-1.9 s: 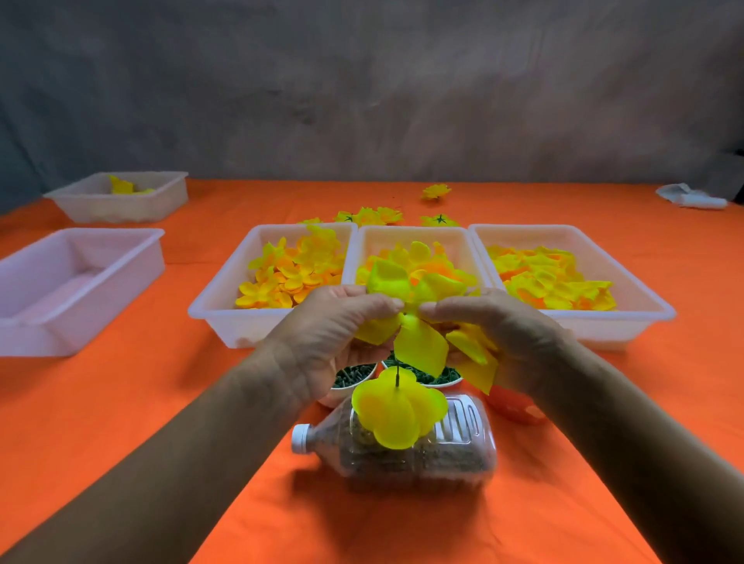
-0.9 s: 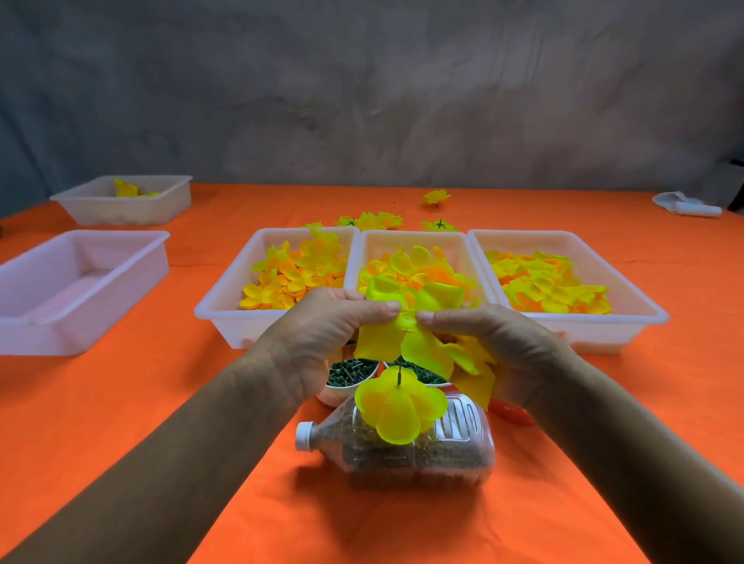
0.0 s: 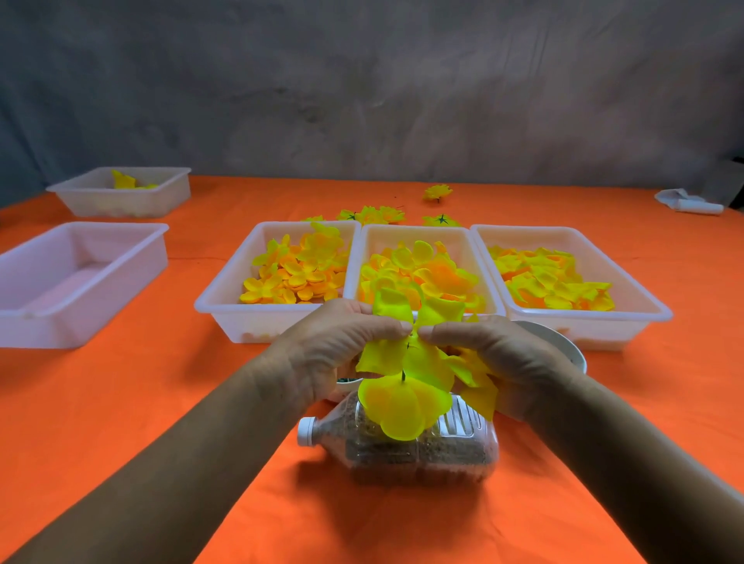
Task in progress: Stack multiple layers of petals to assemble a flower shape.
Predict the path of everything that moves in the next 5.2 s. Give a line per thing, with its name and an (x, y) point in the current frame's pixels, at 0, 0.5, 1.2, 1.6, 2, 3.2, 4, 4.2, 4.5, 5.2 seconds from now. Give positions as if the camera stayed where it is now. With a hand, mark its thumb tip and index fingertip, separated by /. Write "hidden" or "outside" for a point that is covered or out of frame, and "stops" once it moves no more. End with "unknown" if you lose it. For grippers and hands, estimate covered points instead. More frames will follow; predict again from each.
yellow fabric petal layer: (413, 338) (411, 341) (406, 350) (408, 353) (410, 358) (406, 373) (405, 381) (405, 381) (406, 380) (406, 388)
yellow fabric petal layer: (475, 383) (473, 387) (469, 386) (480, 380) (489, 380) (498, 397) (490, 398) (489, 398) (488, 396) (473, 408)
left hand: (419, 335)/(414, 331) (410, 338)/(413, 327) (407, 337)/(409, 337) (400, 346)/(409, 338) (403, 361)/(408, 346) (395, 367)/(394, 363) (396, 373)/(389, 372) stops
right hand: (416, 344)/(404, 333) (413, 347)/(396, 338) (406, 349)/(414, 346) (416, 356)/(402, 338) (422, 356)/(413, 345) (430, 388)/(437, 373) (420, 386)/(434, 380) (420, 387)/(436, 382) (415, 375)/(436, 374) (411, 380)/(436, 381)

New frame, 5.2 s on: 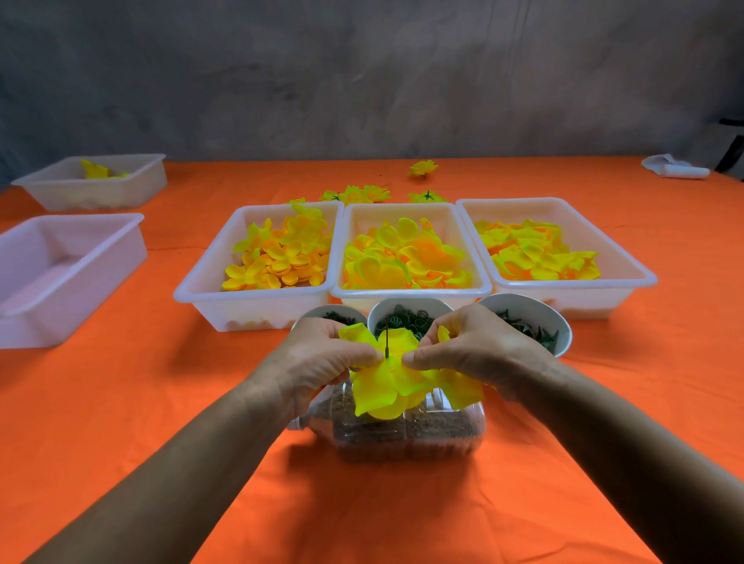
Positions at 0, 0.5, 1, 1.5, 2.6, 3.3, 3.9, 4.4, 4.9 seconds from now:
yellow fabric petal layer: (458, 383) (458, 383) (454, 387) (455, 386) (428, 318) (424, 301) (408, 306) (403, 308) (400, 301)
left hand: (382, 354)/(375, 355) (380, 362)/(369, 358) (381, 359)/(386, 334) (400, 361)/(394, 354) (395, 363)/(390, 360) (397, 362)/(390, 358) (397, 359)/(392, 351) (392, 365)/(388, 355) (393, 365)/(389, 350)
right hand: (395, 359)/(421, 357) (397, 366)/(416, 360) (398, 369)/(421, 360) (398, 365)/(420, 360) (407, 290)/(413, 294) (415, 293)/(423, 268) (408, 306)/(408, 275) (397, 311)/(403, 288) (398, 305)/(403, 277)

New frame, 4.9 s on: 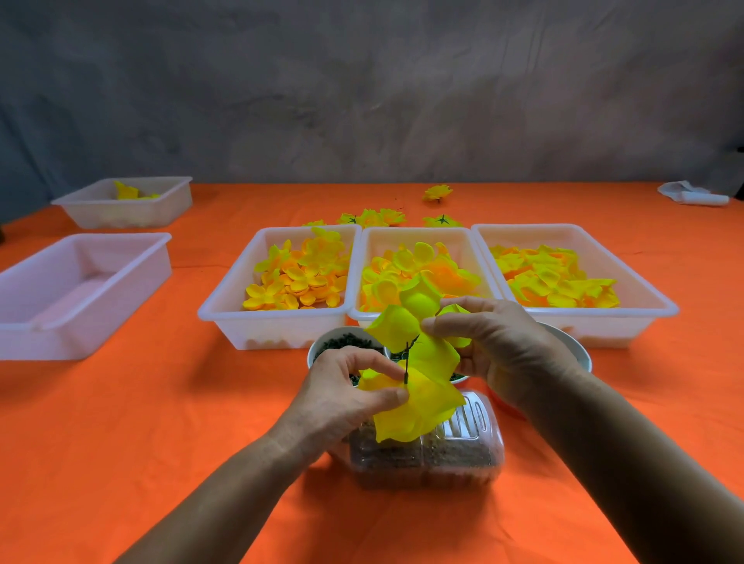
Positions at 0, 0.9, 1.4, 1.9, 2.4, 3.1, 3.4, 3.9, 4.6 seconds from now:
yellow fabric petal layer: (420, 327) (419, 333) (417, 331) (414, 339) (410, 337) (409, 347) stops
left hand: (412, 390)/(409, 375) (412, 391)/(408, 372) (363, 293)/(367, 315) (396, 338)/(394, 324) (410, 337)/(404, 320) (409, 347)/(402, 323) (408, 344)/(405, 320) (407, 348)/(406, 325) (408, 351)/(410, 324)
right hand: (419, 331)/(423, 303) (414, 335)/(423, 311) (410, 331)/(423, 308) (414, 334)/(419, 319) (405, 338)/(410, 313) (405, 347)/(406, 325) (403, 343)/(408, 332) (406, 347)/(411, 327) (404, 350)/(403, 321)

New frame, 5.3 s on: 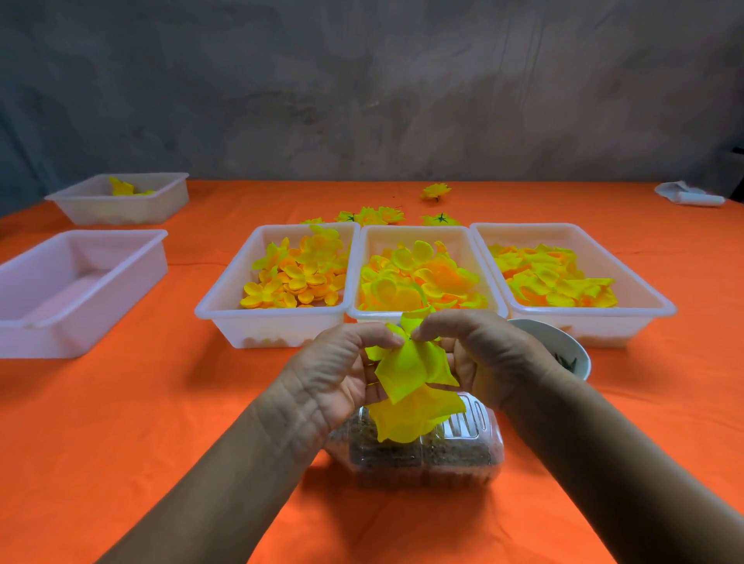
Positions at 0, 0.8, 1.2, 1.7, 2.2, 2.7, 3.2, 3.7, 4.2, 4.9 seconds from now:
yellow fabric petal layer: (409, 350) (410, 350) (410, 346) (410, 355) (408, 362) (409, 373) (408, 379) (408, 383) (407, 390) (408, 392)
left hand: (404, 345)/(414, 330) (409, 349)/(405, 318) (407, 348)/(404, 316) (406, 358)/(407, 334) (392, 342)/(391, 333) (387, 356)/(386, 350) (386, 369)/(384, 365) (399, 363)/(387, 367) (399, 381)/(389, 371) (399, 379)/(383, 375)
right hand: (406, 341)/(409, 332) (408, 345)/(400, 327) (408, 346)/(410, 325) (411, 352)/(409, 334) (408, 350)/(408, 321) (404, 346)/(409, 318) (404, 357)/(410, 331) (402, 361)/(405, 336) (403, 379)/(404, 346) (413, 375)/(407, 351)

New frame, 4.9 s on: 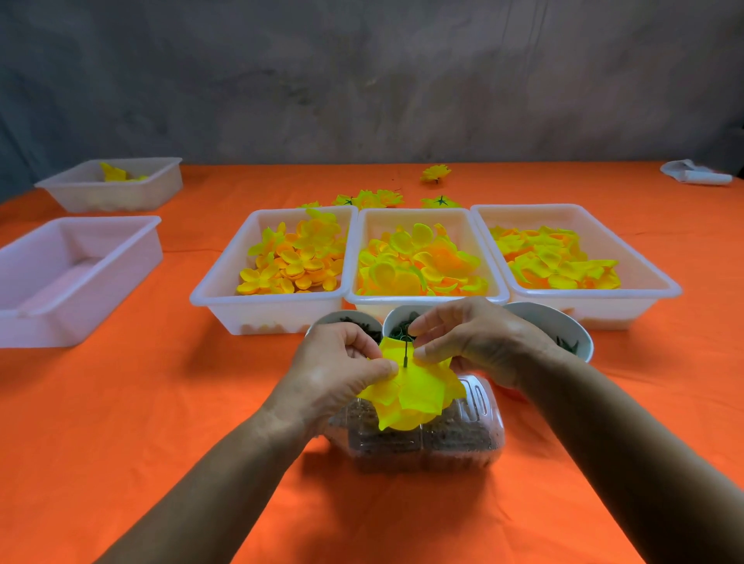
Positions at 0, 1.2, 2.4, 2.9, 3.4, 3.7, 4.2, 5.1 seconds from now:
green star-shaped plastic calyx: hidden hidden hidden hidden hidden (521, 325) (527, 325) (474, 312)
left hand: (398, 365)/(382, 361) (416, 372)/(412, 370) (411, 367)/(406, 371) stops
right hand: (412, 360)/(406, 335) (402, 371)/(404, 369) (517, 328)/(508, 321) (504, 339)/(515, 347) (513, 346)/(517, 344) (523, 321)/(522, 325) (534, 325)/(530, 312) (477, 318)/(474, 300)

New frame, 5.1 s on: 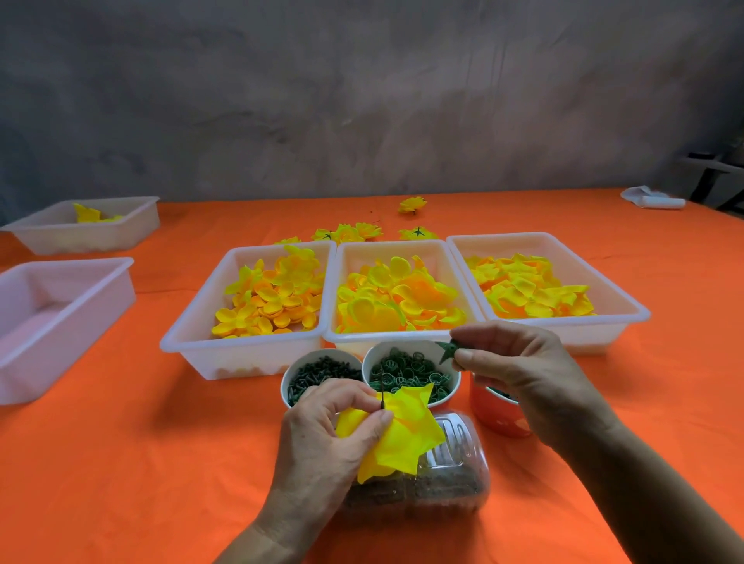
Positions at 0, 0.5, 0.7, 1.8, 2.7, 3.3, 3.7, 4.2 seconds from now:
green star-shaped plastic calyx: (450, 350) (389, 370) (386, 372) (387, 364) (377, 376) (376, 385) (382, 397) (382, 405)
left hand: (389, 413)/(383, 412) (390, 411)/(380, 411) (390, 411)/(382, 412) (392, 384)/(384, 375) (392, 384)/(388, 371) (394, 392)/(380, 388) (377, 384)/(380, 396) (375, 393)/(379, 410)
right hand: (452, 357)/(449, 339) (402, 391)/(386, 360) (397, 391)/(383, 364) (400, 369)/(382, 350) (378, 384)/(370, 364) (383, 393)/(374, 375) (378, 400)/(366, 390) (376, 413)/(370, 400)

